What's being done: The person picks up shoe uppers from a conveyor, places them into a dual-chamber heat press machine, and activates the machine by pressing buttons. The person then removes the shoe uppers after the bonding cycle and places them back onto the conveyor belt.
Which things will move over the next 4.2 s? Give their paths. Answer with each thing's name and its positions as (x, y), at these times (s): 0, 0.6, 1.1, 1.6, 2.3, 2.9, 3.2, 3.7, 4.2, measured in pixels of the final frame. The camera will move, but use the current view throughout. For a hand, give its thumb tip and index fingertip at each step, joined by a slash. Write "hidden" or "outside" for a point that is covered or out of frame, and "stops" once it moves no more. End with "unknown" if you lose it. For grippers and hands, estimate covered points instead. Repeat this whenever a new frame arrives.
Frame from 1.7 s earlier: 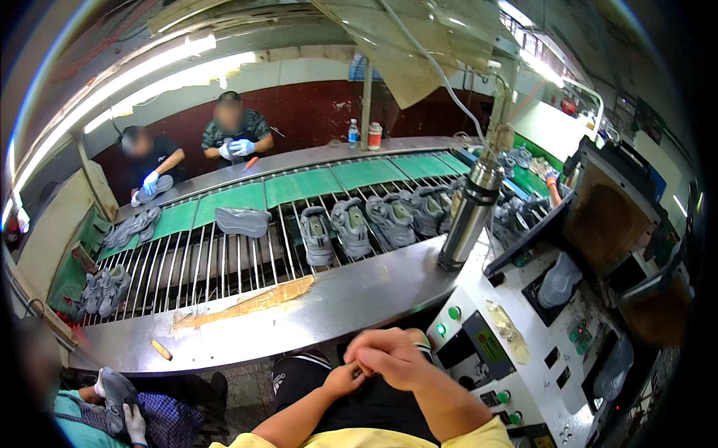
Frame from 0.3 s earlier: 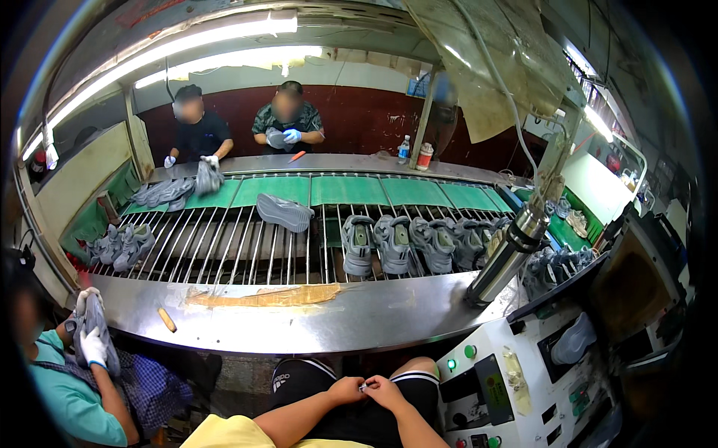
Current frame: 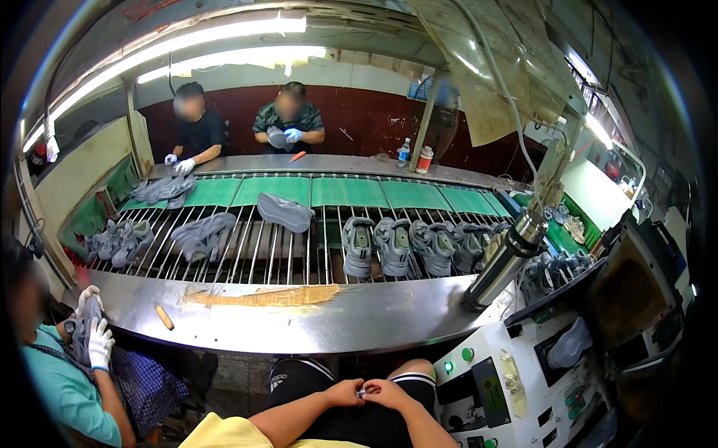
left hand: (364, 402)/(363, 392) (366, 397)/(363, 391) (363, 396)/(359, 390) (361, 395)/(362, 370) (302, 326)/(302, 328) (299, 328)/(299, 331) (299, 325)/(299, 328) (293, 321)/(292, 324) (295, 326)/(294, 327)
right hand: (363, 396)/(362, 392) (362, 387)/(364, 385) (360, 388)/(361, 384) (357, 380)/(363, 386) (466, 405)/(475, 404) (463, 424)/(474, 422) (446, 420)/(456, 414) (596, 427)/(612, 425) (604, 432)/(614, 437)

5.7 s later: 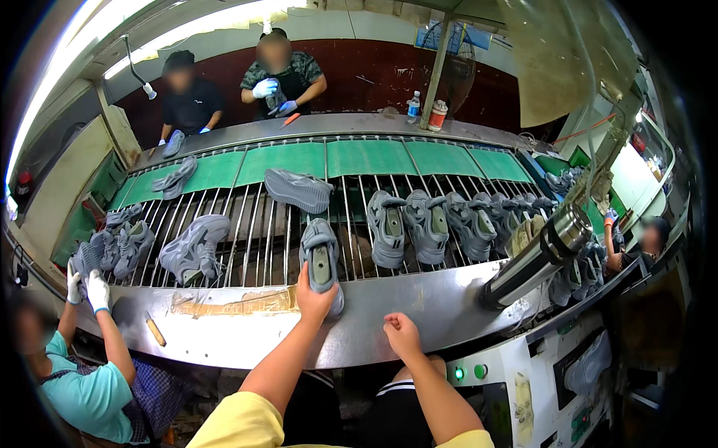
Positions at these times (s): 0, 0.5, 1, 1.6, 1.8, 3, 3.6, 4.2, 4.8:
gray sneaker on a last: (321, 263) (343, 235) stops
gray sneaker on a last: (298, 190) (298, 190) (296, 190) (290, 283) (344, 328) outside outside outside hidden
left hand: (334, 286)/(308, 263) (347, 262)/(329, 233) (311, 184)/(285, 201) (252, 301)/(294, 290) (304, 341)/(350, 337) (342, 351)/(340, 354) outside (395, 398)/(396, 400) (282, 348)/(283, 351)
right hand: (383, 326)/(385, 319) (365, 299)/(370, 302) (359, 301)/(364, 304) (345, 295)/(347, 299) (394, 328)/(363, 323) outside outside outside (591, 348)/(609, 355)

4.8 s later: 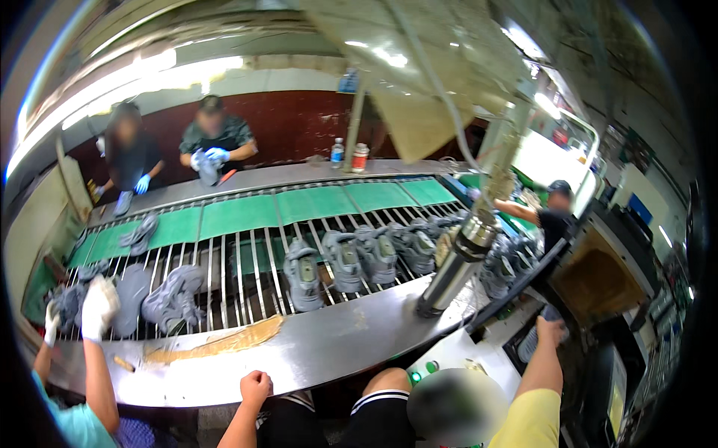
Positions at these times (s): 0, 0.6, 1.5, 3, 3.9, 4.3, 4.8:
gray sneaker on a last: (538, 335) (527, 352) (235, 330) (250, 283) stops
gray sneaker on a last: (174, 298) (174, 298) (174, 298) (207, 310) (528, 363) (546, 347) (544, 343)
left hand: (262, 375)/(263, 379) (309, 392)/(306, 385) (244, 356)/(217, 341) (160, 297)/(161, 303) (263, 362)/(257, 370) (247, 378)/(244, 386) (259, 376)/(259, 379)
right hand: (539, 318)/(560, 319) (521, 382)/(541, 373) (368, 380)/(372, 382) (269, 393)/(289, 352) (549, 371)/(546, 363) (552, 328)/(573, 328) (520, 364)/(539, 356)

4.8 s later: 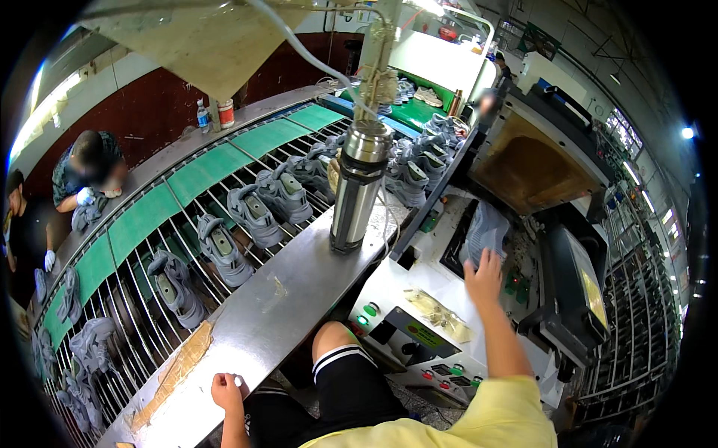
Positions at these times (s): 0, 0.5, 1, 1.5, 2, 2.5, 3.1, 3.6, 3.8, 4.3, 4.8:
gray sneaker on a last: hidden (561, 320) (561, 320) (561, 320) (561, 320) (561, 320) (561, 320) (561, 320) (561, 320) (564, 308) (573, 311)
gray sneaker on a last: (485, 235) (474, 247) stops
gray sneaker on a last: (92, 344) (92, 344) (92, 344) (92, 344) (97, 349) (166, 394) (283, 346) (296, 318) (299, 312) stops
left hand: (230, 374)/(232, 378) (367, 318)/(375, 311) (190, 418)/(196, 410) (129, 387)/(125, 388) (115, 362)/(118, 370) (128, 400)/(134, 402) (225, 358)/(238, 357) (229, 388)/(234, 389) (225, 394)/(229, 395) (260, 393)/(264, 395) (288, 404)/(285, 403)
right hand: (468, 265)/(485, 252) (418, 388)/(419, 382) (301, 389)/(296, 385) (214, 377)/(213, 375) (212, 379)/(211, 376) (215, 418)/(197, 388) (313, 356)/(307, 310) (326, 340)/(332, 317) (462, 376)/(466, 372) (557, 299)/(567, 301) (573, 309)/(590, 313)

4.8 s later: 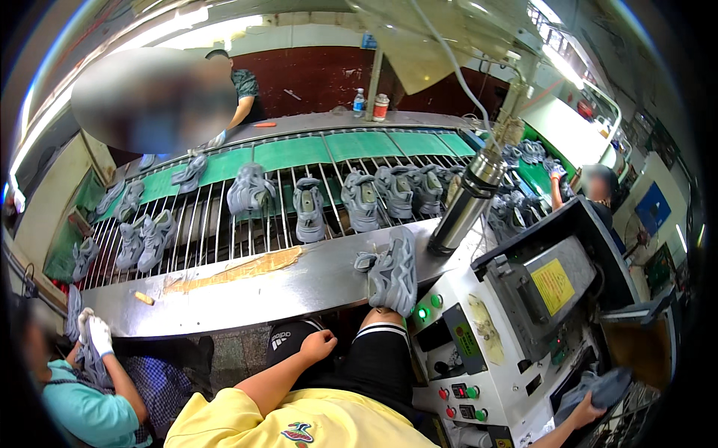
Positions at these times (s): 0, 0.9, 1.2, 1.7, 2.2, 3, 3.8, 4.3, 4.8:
gray sneaker on a last: (595, 395) (274, 265) (266, 265) (271, 251) (272, 259) (268, 261) stops
gray sneaker on a last: (392, 272) (392, 272) (394, 279) (384, 285) (489, 411) (581, 383) (582, 387) hidden hidden
left hand: (336, 341)/(332, 341) (273, 288)/(259, 266) (276, 294)/(250, 274) (274, 278)/(252, 258) (265, 279)/(251, 263) (298, 326)/(301, 324) (449, 419)/(450, 418) (256, 282)/(252, 271) (267, 281)/(253, 263)
right hand: (595, 392)/(606, 405) (357, 304)/(368, 272) (414, 281)/(428, 267) (403, 293)/(410, 274) outside/(530, 416) (586, 378)/(601, 382) outside (544, 291)/(567, 289) (555, 278)/(578, 286)

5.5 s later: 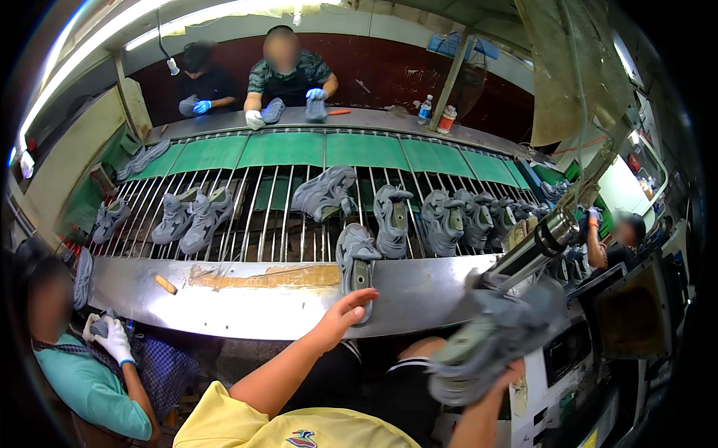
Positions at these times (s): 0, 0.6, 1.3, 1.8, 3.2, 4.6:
gray sneaker on a last: (357, 269) (357, 269) (357, 269) (357, 269) (357, 269) (350, 219)
gray sneaker on a last: (494, 340) (255, 281) (265, 268) stops
gray sneaker on a last: (324, 194) (324, 194) (326, 189) (328, 190) (552, 392) (575, 354)
left hand: (365, 314)/(368, 287) (252, 285)/(247, 270) (313, 186)/(303, 186) (326, 184)/(317, 182) (339, 314)/(322, 283) (350, 242)/(330, 218)
right hand: (512, 357)/(507, 332) (376, 274)/(377, 267) (380, 291)/(383, 290) (378, 289)/(379, 288) (566, 405)/(576, 391) (552, 364)/(572, 355)

